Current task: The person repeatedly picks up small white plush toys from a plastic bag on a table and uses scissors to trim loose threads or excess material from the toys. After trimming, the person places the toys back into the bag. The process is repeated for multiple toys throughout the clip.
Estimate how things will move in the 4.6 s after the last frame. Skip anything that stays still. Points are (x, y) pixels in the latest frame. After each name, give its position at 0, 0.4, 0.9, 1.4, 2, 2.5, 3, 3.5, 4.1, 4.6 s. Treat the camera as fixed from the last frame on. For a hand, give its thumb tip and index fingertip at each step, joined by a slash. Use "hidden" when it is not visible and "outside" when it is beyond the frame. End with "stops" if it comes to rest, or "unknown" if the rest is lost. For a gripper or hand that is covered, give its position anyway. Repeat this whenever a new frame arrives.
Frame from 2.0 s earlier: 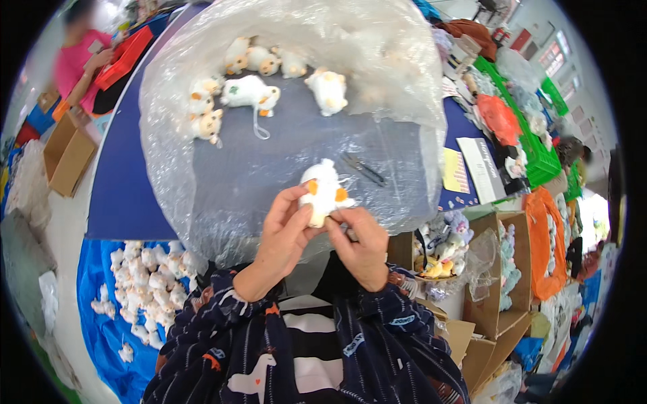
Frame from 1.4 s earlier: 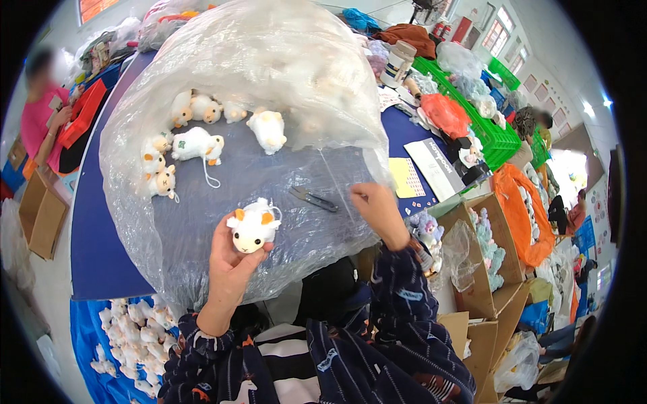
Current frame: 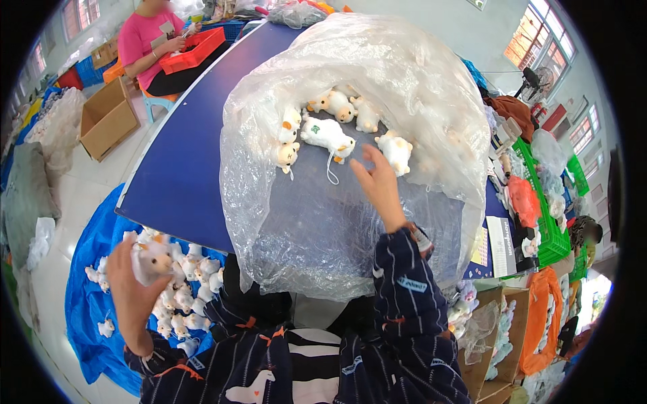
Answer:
white plush sheep toy: (328, 137) (330, 150) (342, 208) (332, 242) (328, 247) (330, 252) (332, 251) (331, 250) stops
black thread snips: hidden hidden (404, 228) (412, 228) (363, 277) (366, 268) (374, 270) (382, 291) (352, 264) (407, 222)
left hand: (165, 278)/(139, 243) (300, 266)/(309, 231) (330, 228)/(342, 205) (329, 263)/(325, 226) (324, 267)/(321, 234) (327, 273)/(322, 236) (328, 274)/(325, 237) (325, 268)/(324, 237) (321, 270)/(320, 234) (321, 265)/(320, 231)
right hand: (351, 167)/(362, 147) (337, 172)/(342, 156) (401, 243)/(403, 230) (410, 242)/(406, 228) (356, 283)/(361, 262) (351, 273)/(359, 254) (353, 273)/(357, 260) (362, 294)/(363, 288) (346, 271)/(352, 255) (378, 229)/(378, 219)

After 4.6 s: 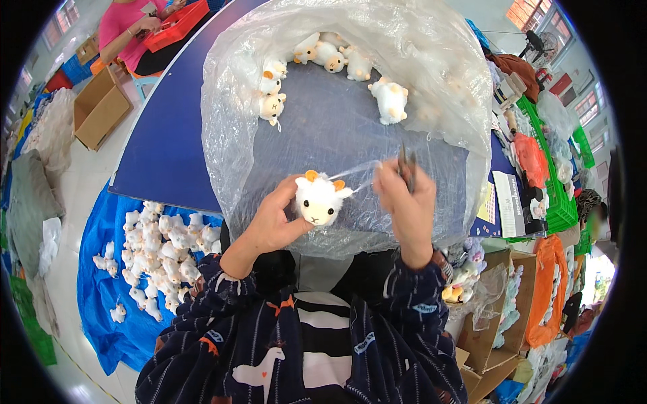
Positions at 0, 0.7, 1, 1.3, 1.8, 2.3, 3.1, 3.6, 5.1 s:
white plush sheep toy: (319, 199) (316, 194) (321, 200) (316, 190) (313, 186) (308, 185) (313, 183) (334, 185) (318, 189)
black thread snips: (406, 169) (361, 227) (364, 190) (373, 177) (342, 223) (363, 225) (371, 229) (372, 225) (360, 220)
left hand: (315, 219)/(313, 182) (314, 216)/(311, 180) (315, 222)/(314, 184) (318, 203)/(316, 173) (302, 177)/(312, 174) (285, 167)/(305, 165) (286, 165)/(314, 163) (320, 188)/(338, 185) (309, 175)/(330, 177)
right hand: (374, 175)/(373, 166) (344, 232)/(341, 209) (341, 190)/(342, 188) (348, 185)/(348, 183) (331, 224)/(337, 206) (343, 224)/(346, 210) (349, 227)/(359, 205) (353, 220)/(362, 209) (361, 228)/(363, 212)

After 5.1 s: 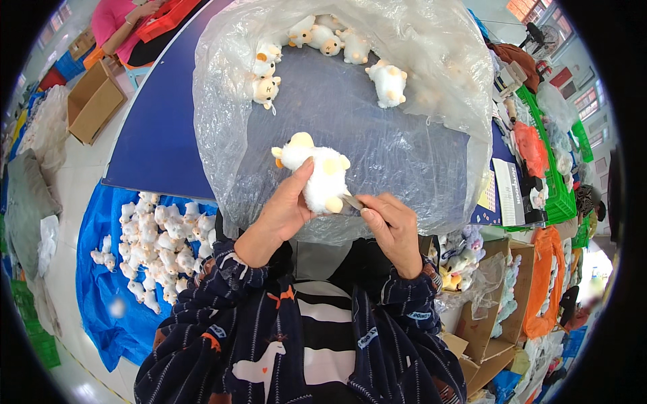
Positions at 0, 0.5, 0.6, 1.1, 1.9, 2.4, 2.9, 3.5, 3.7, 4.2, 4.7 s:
black thread snips: (359, 205) (354, 202) (359, 197) (373, 205) (359, 200) (384, 189) (366, 200) (357, 206) (368, 244) (347, 217) (358, 209)
left hand: (305, 158)/(328, 161) (312, 163)/(333, 166) (311, 160)/(332, 164) (310, 158)/(334, 165) (312, 159)/(337, 169) (301, 158)/(332, 162) (293, 154)/(332, 154) (293, 155)/(329, 150) (283, 160)/(319, 149) (305, 191)/(319, 162) (298, 176)/(328, 170)
right hand: (360, 214)/(362, 197) (354, 210)/(357, 194) (358, 205)/(359, 190) (355, 210)/(361, 193) (358, 210)/(365, 188) (370, 197)/(371, 183) (347, 204)/(346, 202) (339, 210)/(346, 206) (343, 247)/(346, 229) (336, 215)/(344, 195) (336, 207)/(346, 193)

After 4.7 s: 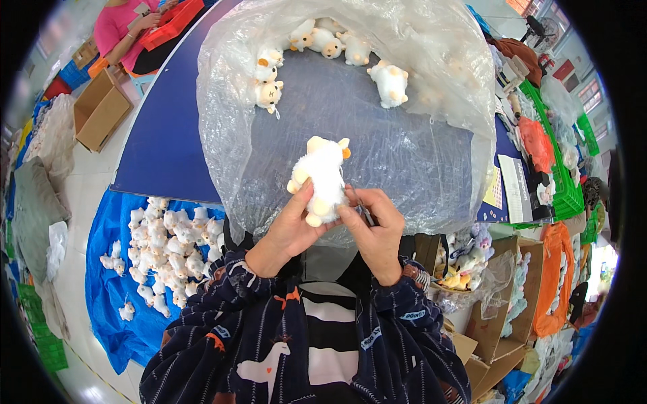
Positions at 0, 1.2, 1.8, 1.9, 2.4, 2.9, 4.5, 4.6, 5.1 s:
white plush sheep toy: (320, 179) (317, 166) (319, 163) (320, 163) (344, 171) (498, 331) hidden hidden hidden
white plush sheep toy: (267, 94) (267, 94) (267, 94) (267, 94) (267, 94) (267, 94) (337, 145) (330, 153) (324, 182)
black thread snips: (362, 209) (347, 187) (326, 206) (341, 200) (353, 189) hidden (369, 161) (373, 161) (362, 159)
left hand: (302, 178)/(331, 172) (320, 204)/(314, 194) (314, 203)/(314, 189) (317, 204)/(316, 190) (291, 186)/(293, 179) (270, 159)/(275, 155) (338, 161)/(326, 123) (335, 176)/(315, 135) (322, 189)/(315, 155)
right hand: (340, 208)/(349, 194) (334, 195)/(335, 197) (329, 211)/(330, 195) (329, 210)/(333, 196) (351, 199)/(364, 185) (496, 352)/(496, 347) (357, 159)/(360, 146) (354, 159)/(356, 147) (342, 160)/(343, 150)

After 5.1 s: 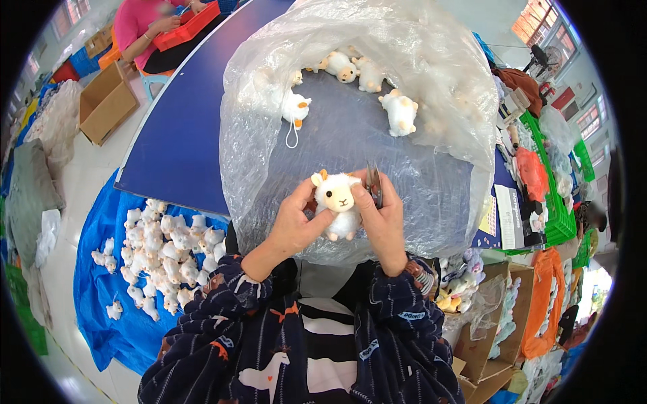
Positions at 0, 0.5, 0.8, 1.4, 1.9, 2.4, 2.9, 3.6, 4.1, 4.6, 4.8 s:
white plush sheep toy: (337, 204) (339, 203) (338, 209) (332, 192) (330, 188) (333, 190) (338, 194) (345, 194) (344, 196) (340, 191) (338, 191)
black thread snips: (374, 185) (355, 217) (355, 227) (349, 231) (360, 211) (367, 208) (369, 209) (373, 202) (376, 193) (356, 217) (363, 220)
left hand: (333, 210)/(327, 177) (336, 225)/(328, 180) (345, 236)/(323, 187) (332, 213)/(312, 172) (328, 212)/(329, 198) (326, 195)/(319, 191) (328, 178)/(325, 177) (344, 225)/(330, 179) (343, 218)/(327, 182) (332, 202)/(321, 178) (330, 201)/(322, 178)
right hand: (356, 185)/(357, 175) (347, 225)/(358, 192) (335, 224)/(353, 203) (344, 230)/(349, 213) (346, 208)/(352, 196) (349, 208)/(353, 202) (352, 208)/(356, 205) (368, 210)/(376, 189) (371, 206)/(381, 187) (356, 228)/(365, 208) (360, 233)/(362, 215)

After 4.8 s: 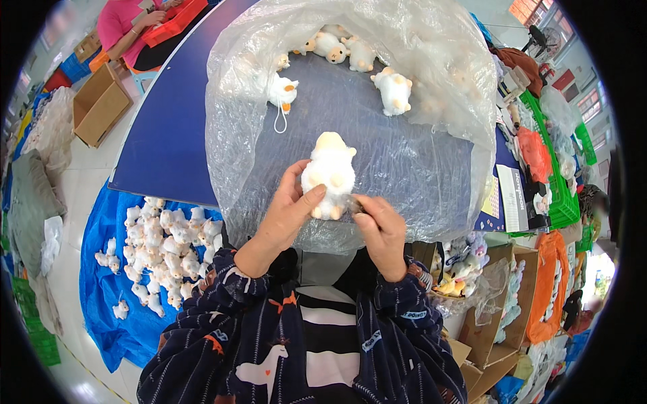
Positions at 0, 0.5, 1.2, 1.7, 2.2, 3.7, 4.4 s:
white plush sheep toy: (330, 176) (330, 178) (335, 178) (321, 172) (316, 179) hidden hidden
white plush sheep toy: (282, 91) (282, 91) (282, 91) (282, 91) (282, 91) (284, 93) (279, 186)
black thread snips: (357, 205) (356, 199) (367, 198) (364, 208) (379, 211) (385, 176) (352, 201)
left hand: (321, 186)/(313, 163) (320, 186)/(315, 165) (327, 198)/(317, 165) (300, 180)/(318, 159) (316, 187)/(319, 169) (301, 120)/(290, 114) (291, 164)/(311, 178)
right hand: (354, 218)/(355, 200) (357, 211)/(365, 190) (344, 201)/(355, 189) (347, 209)/(346, 197) (356, 211)/(359, 195) (373, 175)/(370, 185) (328, 204)/(330, 185)

